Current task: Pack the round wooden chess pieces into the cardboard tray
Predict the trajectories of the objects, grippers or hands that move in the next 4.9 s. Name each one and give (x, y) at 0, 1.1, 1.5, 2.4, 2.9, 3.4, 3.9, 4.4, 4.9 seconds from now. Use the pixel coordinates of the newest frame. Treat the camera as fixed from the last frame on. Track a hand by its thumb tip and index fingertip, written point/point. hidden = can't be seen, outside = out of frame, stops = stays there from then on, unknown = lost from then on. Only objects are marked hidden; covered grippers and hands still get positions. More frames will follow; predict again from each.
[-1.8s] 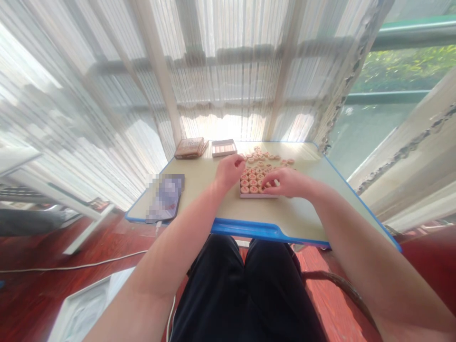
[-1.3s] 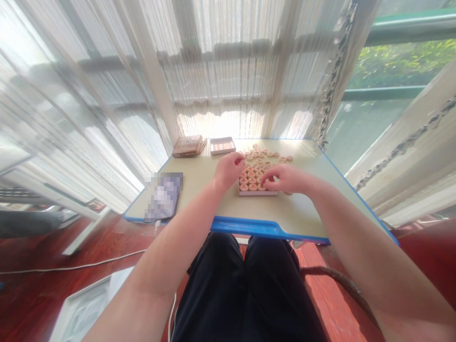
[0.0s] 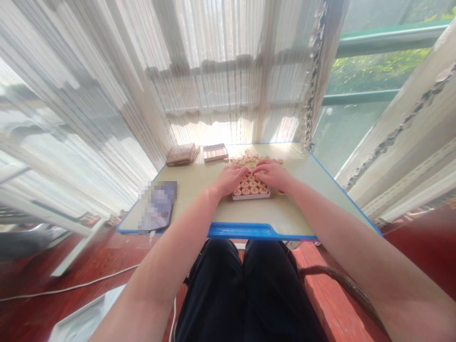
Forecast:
left hand: (246, 168)/(249, 176) (236, 168)/(240, 168) (233, 172)/(242, 170) (234, 172)/(242, 169) (236, 171)/(241, 167) (245, 177)/(244, 177) (244, 176)/(246, 176) (245, 179)/(246, 179) (245, 182)/(247, 183)

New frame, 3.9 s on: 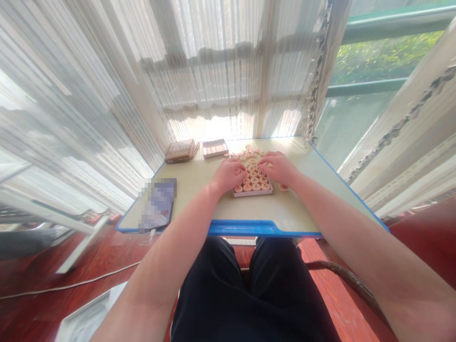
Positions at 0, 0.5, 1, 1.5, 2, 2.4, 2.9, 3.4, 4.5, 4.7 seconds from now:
left hand: (245, 172)/(246, 172) (246, 175)/(246, 175) (246, 178)/(247, 179) (238, 169)/(242, 171) (236, 168)/(242, 171) (230, 167)/(240, 167) (232, 166)/(240, 168) (232, 167)/(240, 169) (234, 168)/(236, 168) (234, 167)/(236, 168)

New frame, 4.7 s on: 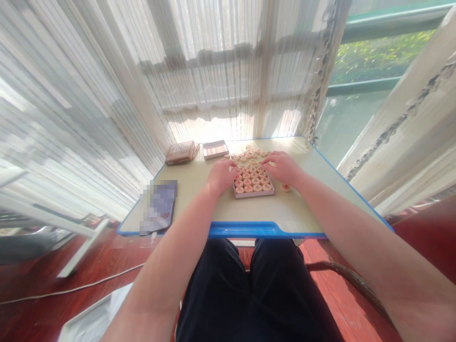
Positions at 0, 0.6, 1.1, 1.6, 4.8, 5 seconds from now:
left hand: (235, 168)/(237, 169) (236, 169)/(238, 170) (237, 169)/(238, 170) (237, 169)/(238, 170) (169, 154)/(170, 160) (174, 157)/(172, 162)
right hand: (265, 165)/(262, 166) (265, 165)/(262, 166) (265, 167)/(261, 168) (264, 166)/(261, 167) (188, 152)/(187, 157) (190, 155)/(191, 157)

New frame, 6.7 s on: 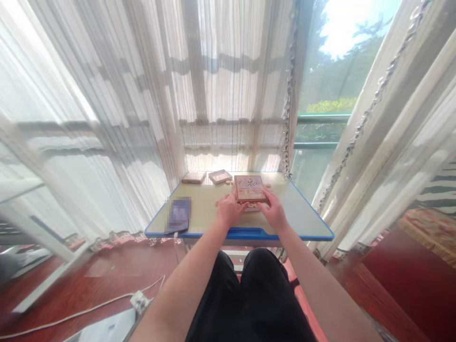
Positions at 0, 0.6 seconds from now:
right hand: (259, 201)/(260, 188) (256, 206)/(257, 198)

